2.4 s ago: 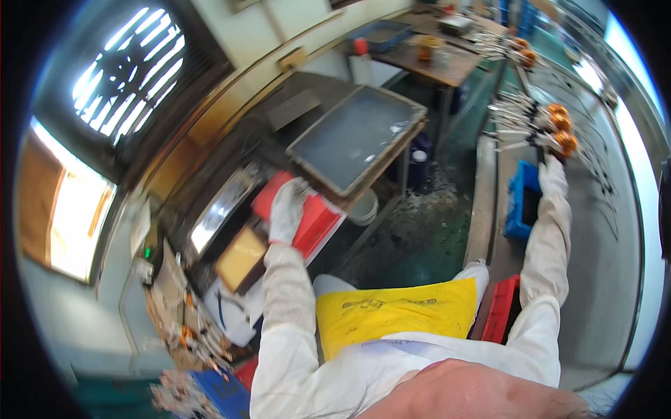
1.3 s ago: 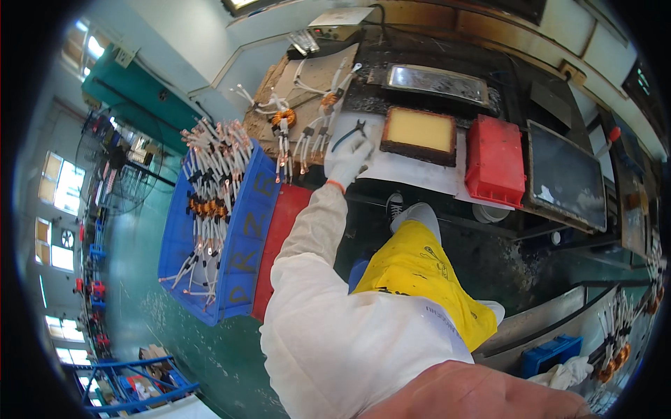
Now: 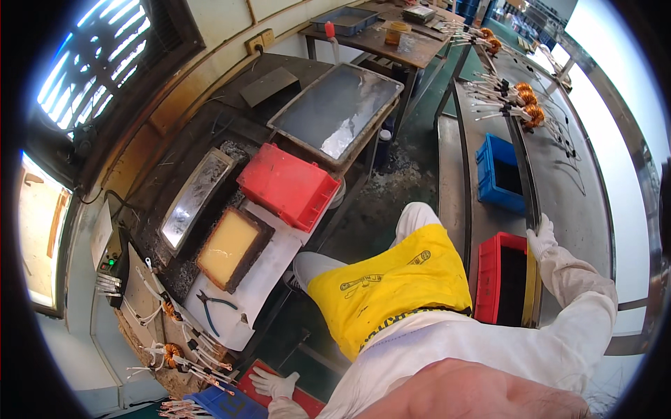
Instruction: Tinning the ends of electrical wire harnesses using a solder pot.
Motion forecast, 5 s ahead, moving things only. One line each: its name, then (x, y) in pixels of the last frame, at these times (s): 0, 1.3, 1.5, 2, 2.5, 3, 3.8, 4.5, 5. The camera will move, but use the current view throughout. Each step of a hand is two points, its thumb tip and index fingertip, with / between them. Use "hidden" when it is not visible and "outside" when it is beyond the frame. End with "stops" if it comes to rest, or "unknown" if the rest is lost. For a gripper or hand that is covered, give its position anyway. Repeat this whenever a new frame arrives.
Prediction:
copper toroidal coil with white wire leads: (169, 309) (169, 309) (169, 309) (169, 309) (169, 309) (177, 306) (180, 327) (286, 300) (308, 302)
left hand: (294, 375)/(254, 371) (299, 371)/(258, 365) (296, 371)/(258, 367) (263, 362)/(260, 359) (187, 332)/(185, 328) (190, 314)/(194, 324) (198, 336)/(198, 337) (268, 323)/(260, 320) (283, 320)/(277, 311)
right hand: (531, 231)/(543, 212) (512, 179)/(519, 163) (415, 188)/(415, 174) (350, 259)/(348, 259) (356, 266)/(356, 265) (360, 266)/(360, 267) (352, 260)/(349, 259) (354, 255)/(326, 198) (382, 208)/(366, 200)

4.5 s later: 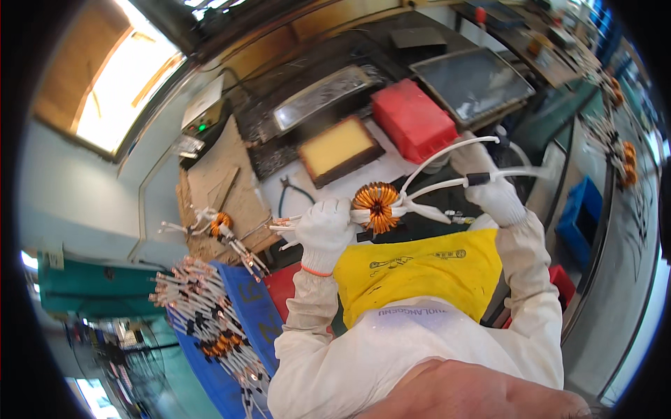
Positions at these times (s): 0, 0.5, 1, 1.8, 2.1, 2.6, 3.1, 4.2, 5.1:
copper toroidal coil with white wire leads: (376, 206) (394, 217) (396, 202) (465, 200) (464, 202) (468, 198) (461, 200) (474, 197) (469, 206)
left hand: (347, 219)/(343, 211) (362, 223)/(362, 212) (361, 212)/(362, 196) (372, 197)/(386, 193) (367, 204)/(378, 192) (355, 193)/(368, 180) (352, 196)/(357, 175) (337, 200)/(337, 191) (366, 207)/(380, 200)
right hand: (460, 191)/(458, 134) (495, 168)/(483, 158) (463, 230)/(457, 206) (485, 214)/(481, 187) (500, 209)/(479, 186) (499, 203)/(485, 190) (488, 204)/(480, 177) (512, 198)/(492, 181) (505, 212)/(483, 183)

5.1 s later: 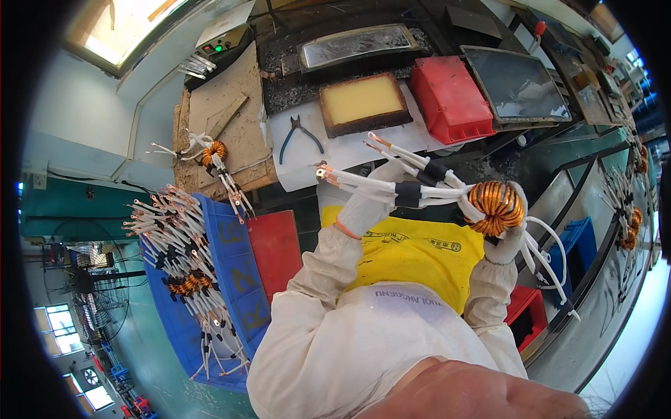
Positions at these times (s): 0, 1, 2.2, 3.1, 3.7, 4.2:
copper toroidal coil with white wire leads: (494, 207) (494, 203) (490, 178) (450, 128) (450, 106) (428, 86)
left hand: (384, 173)/(401, 170) (362, 144)/(376, 139) (437, 192)/(449, 176) (429, 142)/(449, 135) (425, 109)/(455, 112) (405, 96)/(440, 94)
right hand: (524, 226)/(508, 187) (515, 212)/(506, 190) (521, 187)/(504, 157) (588, 231)/(580, 186) (611, 219)/(588, 190) (605, 181)/(567, 147)

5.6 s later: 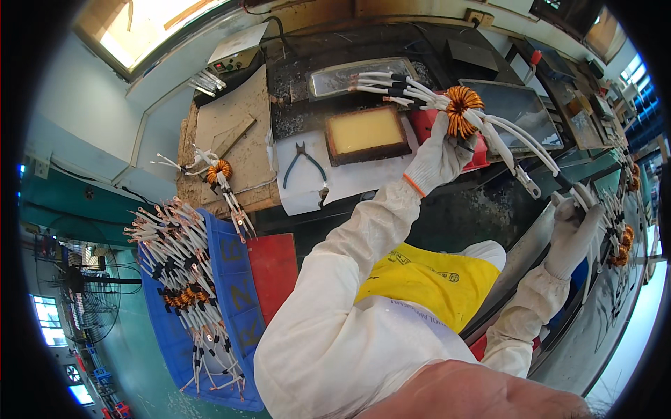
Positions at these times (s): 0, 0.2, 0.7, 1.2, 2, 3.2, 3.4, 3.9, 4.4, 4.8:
copper toroidal coil with white wire leads: (461, 111) (467, 102) (456, 95) (451, 91) (444, 87) (430, 68) (422, 59) (412, 57) (422, 55) (417, 54)
left hand: (438, 114)/(461, 116) (444, 101)/(461, 107) (438, 91)/(449, 96) (428, 89)/(444, 95) (420, 88)/(439, 88) (404, 75)/(423, 69) (397, 67)/(416, 60) (397, 65)/(413, 61) (402, 61)/(419, 57) (397, 60)/(414, 56)
right hand: (600, 210)/(574, 184) (576, 198)/(556, 180) (544, 180)/(528, 166) (540, 170)/(521, 157) (532, 154)/(509, 141) (506, 95)/(486, 91) (493, 80)/(473, 76) (483, 78)/(464, 72) stops

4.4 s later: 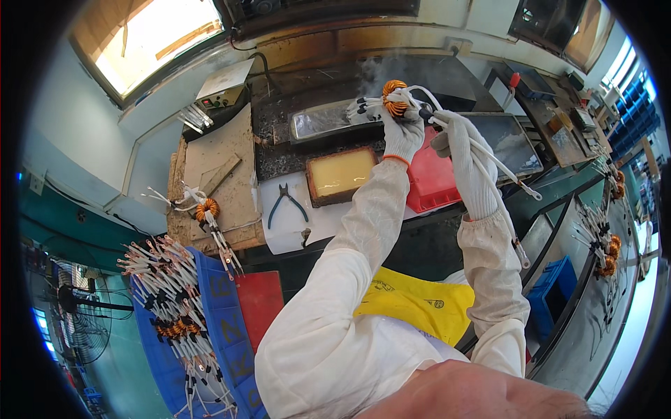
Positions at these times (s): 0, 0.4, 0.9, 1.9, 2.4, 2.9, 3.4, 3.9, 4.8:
copper toroidal coil with white wire leads: (396, 97) (391, 97) (402, 98) (450, 139) (455, 158) (459, 170) (461, 173) stops
left hand: (379, 101)/(397, 96) (375, 100)/(391, 95) (384, 102)/(403, 97) (440, 135)/(441, 135) (451, 157)/(450, 153) (455, 171)/(454, 165) (456, 173)/(455, 167) (457, 176)/(455, 171) (460, 182)/(453, 170)
right hand: (456, 123)/(438, 118) (456, 123)/(437, 117) (479, 136)/(461, 124) (535, 234)/(522, 224) (519, 238)/(507, 238) (523, 258)/(510, 252) (523, 267)/(509, 262) stops

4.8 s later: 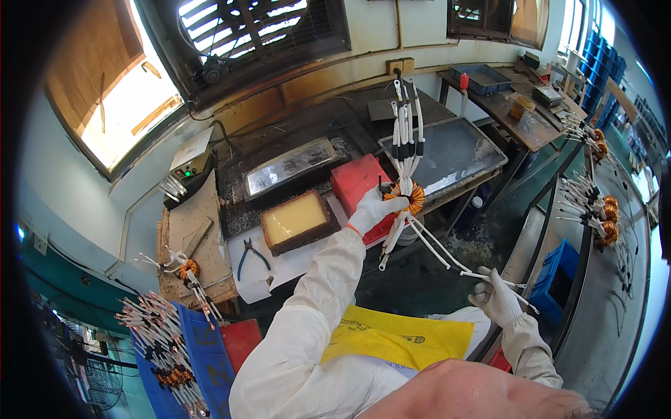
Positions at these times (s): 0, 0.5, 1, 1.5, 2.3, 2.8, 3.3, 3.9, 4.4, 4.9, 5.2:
copper toroidal coil with white wire leads: (407, 197) (407, 198) (407, 198) (406, 195) (421, 181) (457, 185) (458, 183) (491, 170) (544, 184) (554, 158) (570, 191)
left hand: (404, 202)/(398, 192) (403, 203)/(396, 192) (404, 202)/(399, 193) (400, 199)/(397, 191) (414, 180)/(419, 179) (446, 181)/(459, 185) (447, 181)/(461, 186) (482, 171)/(493, 174) (534, 191)/(548, 189) (546, 172)/(562, 170) (562, 197)/(582, 200)
right hand: (495, 270)/(481, 271) (495, 270)/(481, 271) (495, 270)/(481, 271) (494, 268)/(480, 269) (544, 276)/(528, 266) (557, 292)/(542, 273) (554, 267)/(539, 253) (587, 280)/(568, 265) (547, 221)/(566, 197) (561, 171)/(571, 147) (571, 201)/(580, 179)

